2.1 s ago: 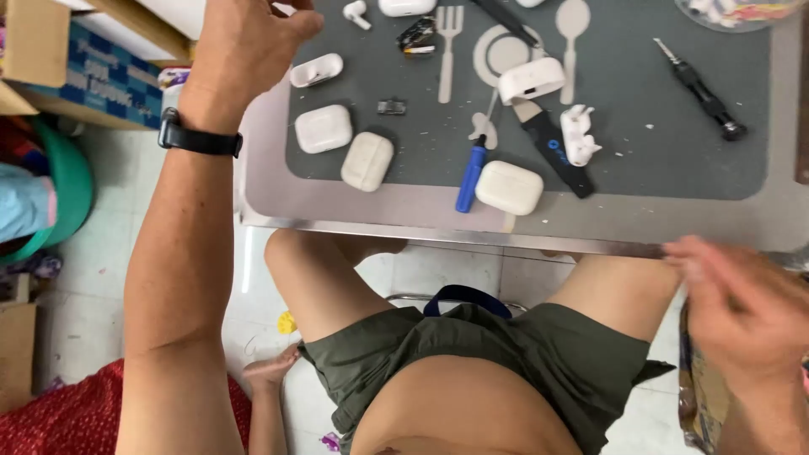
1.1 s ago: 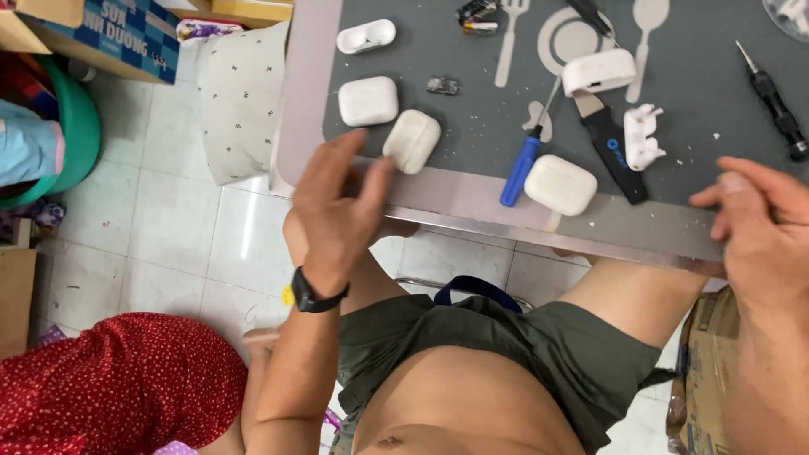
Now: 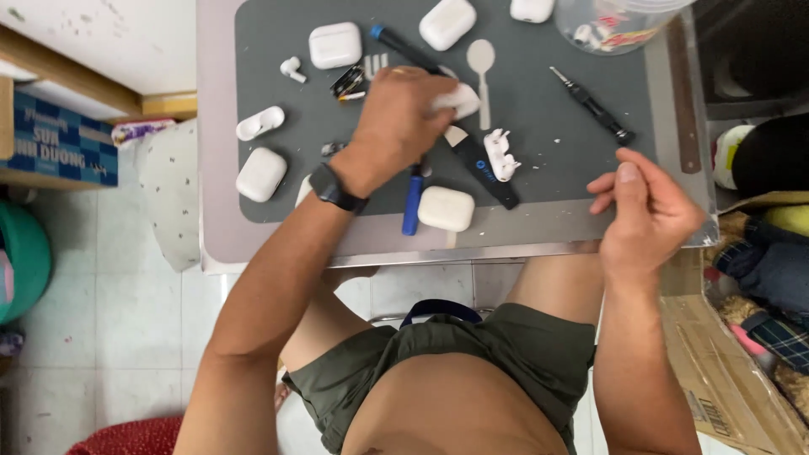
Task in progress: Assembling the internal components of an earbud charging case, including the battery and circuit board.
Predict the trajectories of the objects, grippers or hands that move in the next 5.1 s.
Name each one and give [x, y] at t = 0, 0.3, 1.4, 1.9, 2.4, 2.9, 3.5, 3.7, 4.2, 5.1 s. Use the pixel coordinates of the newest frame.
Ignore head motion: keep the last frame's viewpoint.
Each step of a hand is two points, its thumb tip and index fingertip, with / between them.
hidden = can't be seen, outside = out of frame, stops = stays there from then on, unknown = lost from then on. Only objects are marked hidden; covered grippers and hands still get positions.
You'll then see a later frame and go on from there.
white hollow charging case shell: [460, 101] [438, 62] [452, 208] [455, 216] [458, 213] [453, 211] [461, 205] [469, 209] [499, 214] [492, 223]
black circuit board with battery: [349, 85] [349, 85] [349, 85] [349, 85] [352, 88] [363, 96] [374, 108] [374, 138] [432, 184] [459, 213]
small dark grey plastic bracket: [332, 148] [332, 148] [332, 148] [358, 160] [359, 168] stops
left hand: [449, 111]/[453, 88] [430, 65]/[437, 51] [303, 193]/[291, 167] [357, 167]/[373, 150] [350, 108]/[350, 67] [350, 102]/[353, 107] [362, 111]/[366, 95] [370, 145]/[384, 124] [412, 188]/[420, 170] [437, 224]/[453, 212]
right hand: [623, 167]/[614, 152] [477, 226]/[483, 217] [454, 227]/[467, 186] [450, 230]/[459, 205] [451, 226]/[458, 202] [450, 229]/[454, 201] [456, 223]/[460, 195] [454, 224]/[466, 198] [487, 212]/[486, 206] [470, 201]/[467, 204]

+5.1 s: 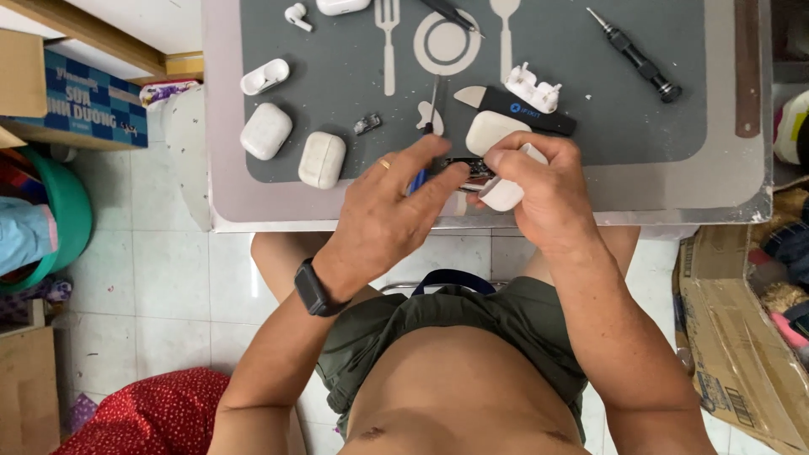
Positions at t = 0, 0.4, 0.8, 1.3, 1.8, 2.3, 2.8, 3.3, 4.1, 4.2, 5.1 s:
white hollow charging case shell: [508, 187] [507, 191] [513, 189] [518, 185] [516, 189] [512, 192] [520, 191] [529, 190] [618, 174] [633, 149] [595, 150]
black circuit board with battery: [471, 174] [472, 174] [468, 179] [470, 180] [468, 182] [473, 186] [474, 183] [481, 178] [376, 175] [350, 170] [372, 159]
small dark grey plastic bracket: [367, 124] [367, 124] [367, 124] [367, 124] [418, 135] [470, 173] [417, 147] [380, 129] [370, 128] stops
left hand: [445, 185]/[463, 172] [456, 196]/[471, 186] [456, 204]/[464, 190] [338, 127]/[336, 103] [426, 147]/[421, 128] [467, 182]/[480, 165] [463, 174]/[466, 157] [370, 130]/[381, 116] [361, 189]/[352, 166] [336, 187]/[326, 165] [362, 172]/[357, 154]
right hand: [484, 162]/[481, 165] [488, 168]/[487, 170] [487, 173]/[486, 167] [487, 174]/[492, 164] [496, 173]/[493, 171] [495, 172]/[495, 176] [500, 172]/[496, 177] [512, 175]/[502, 169] [622, 151]/[619, 137] [608, 132]/[646, 90] [609, 114]/[604, 98]

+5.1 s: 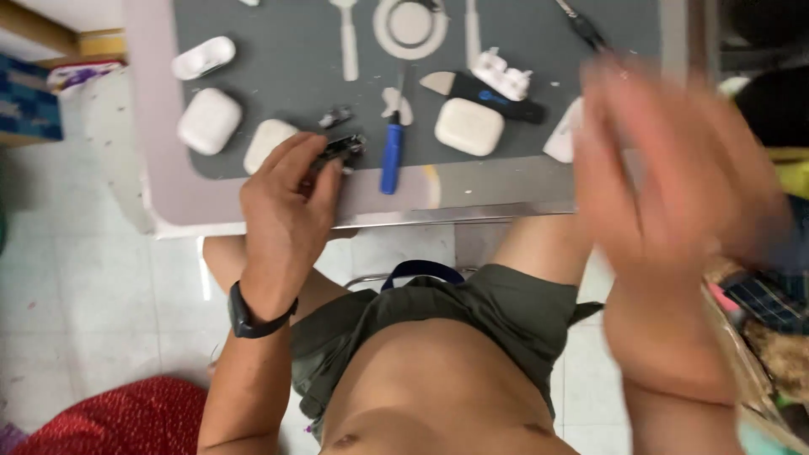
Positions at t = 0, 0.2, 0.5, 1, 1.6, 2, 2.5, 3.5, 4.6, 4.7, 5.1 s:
white plastic inner frame: [502, 75] [504, 65] [508, 87] [431, 196] [436, 187] [439, 173] [454, 173] [461, 191] [444, 181] [444, 181] [457, 172]
small dark grey plastic bracket: [335, 116] [335, 116] [335, 116] [335, 116] [344, 118] hidden hidden [456, 192] [445, 175] stops
left hand: [332, 164]/[325, 144] [293, 164]/[287, 149] [285, 184]/[284, 167] [412, 203]/[410, 176] [335, 120]/[333, 104] [330, 104]/[338, 106] [454, 189]/[493, 168] [459, 202]/[448, 185] [424, 183]/[445, 161] [425, 187]/[445, 161] [437, 184]/[449, 166]
right hand: [605, 98]/[597, 82] [515, 79]/[524, 58] [531, 79]/[524, 70] [446, 215]/[458, 156] [442, 197]/[444, 172] [452, 191]/[450, 157] [455, 186]/[446, 165] [454, 202]/[451, 174] [468, 185]/[451, 159] [469, 185]/[452, 158] [462, 188]/[449, 158]

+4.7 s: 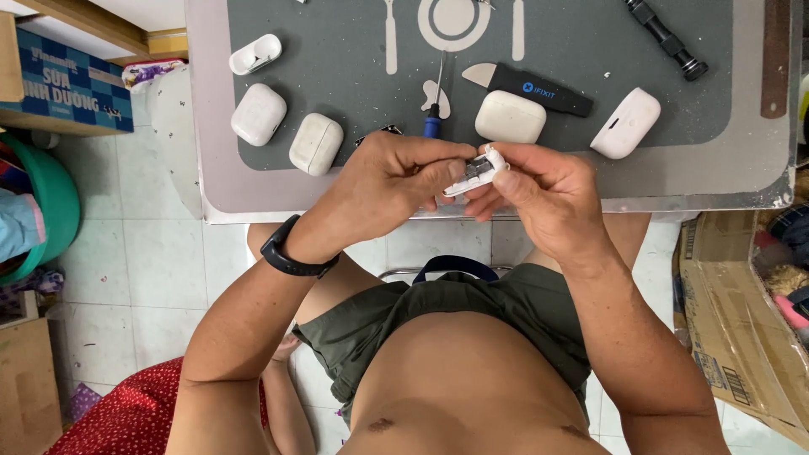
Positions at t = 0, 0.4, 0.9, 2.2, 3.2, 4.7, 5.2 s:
black circuit board with battery: [382, 131] [382, 131] [382, 131] [382, 131] [382, 131] [390, 123] [381, 173]
white plastic inner frame: [475, 173] [489, 165] [482, 162] [476, 167] [462, 226] [500, 169] [505, 172]
small dark grey plastic bracket: [477, 167] [479, 166] [459, 174] [478, 166] [462, 226] [502, 168] [506, 172]
left hand: [455, 179]/[476, 152] [467, 175]/[479, 157] [457, 164]/[466, 158] [468, 190]/[475, 144] [435, 243]/[436, 209] [381, 148]/[386, 130] [400, 209]/[396, 188]
right hand: [500, 178]/[484, 151] [493, 181]/[481, 150] [489, 177]/[481, 147] [494, 181]/[484, 149] [474, 239]/[470, 203] [512, 187]/[524, 158] [529, 207]/[546, 174]

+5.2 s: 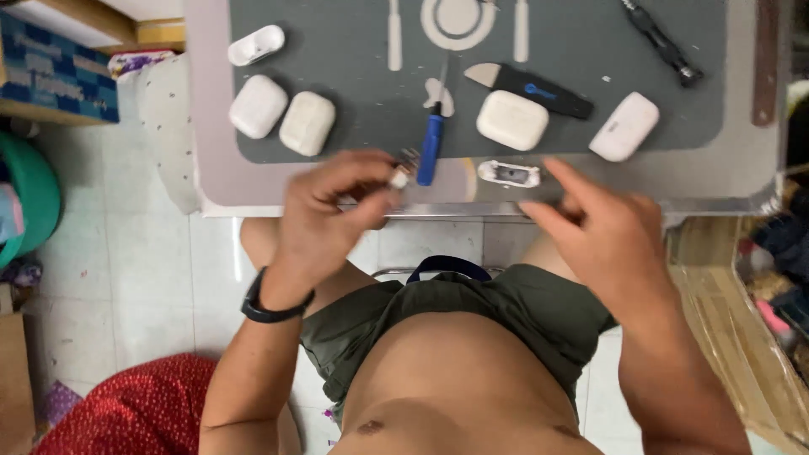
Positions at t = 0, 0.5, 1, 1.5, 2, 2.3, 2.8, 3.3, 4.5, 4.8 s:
black circuit board with battery: [402, 171] [471, 234] [476, 239] [477, 235] [476, 238] [472, 241] [471, 241] [498, 250] [510, 254] [509, 251]
left hand: [417, 208]/[414, 187] [455, 257]/[467, 223] [457, 247]/[468, 209] [462, 241]/[464, 210] [466, 254]/[470, 236] [458, 254]/[464, 238] [461, 252]/[457, 223] [490, 272]/[494, 249] [514, 263]/[524, 242] [514, 260]/[528, 231]
right hand: [542, 213]/[561, 181] [479, 243]/[478, 215] [493, 248]/[484, 229] [491, 228]/[479, 207] [496, 236]/[479, 202] [494, 243]/[479, 209] [495, 239]/[480, 206] [506, 243]/[489, 240] [517, 262]/[521, 235] [520, 258]/[527, 234]

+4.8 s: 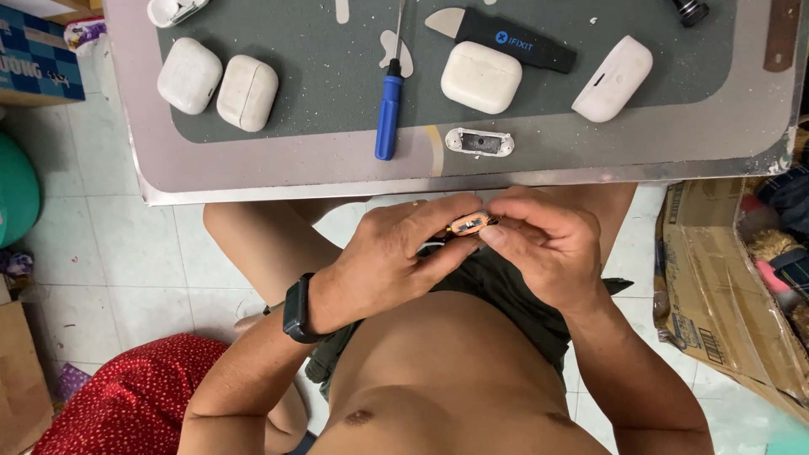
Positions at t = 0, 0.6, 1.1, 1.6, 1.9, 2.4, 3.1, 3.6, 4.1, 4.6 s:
black circuit board with battery: [469, 225] [478, 204] [501, 139] [490, 128] [489, 137] [496, 138] [483, 136] stops
left hand: [473, 236]/[484, 203] [477, 219]/[489, 178] [482, 161]/[491, 144] [495, 139]/[493, 118] [489, 148]/[494, 126] [484, 150]/[494, 131] [471, 152]/[487, 121] [469, 149]/[478, 115] [467, 149]/[477, 118] [475, 152]/[477, 122]
right hand: [485, 230]/[492, 203] [494, 197]/[493, 187] [517, 139]/[503, 168] [509, 170]/[542, 145] [502, 144]/[534, 131] [508, 139]/[527, 134] [513, 141]/[522, 125] [515, 135]/[521, 135] [515, 134]/[524, 137] [508, 135]/[518, 117]

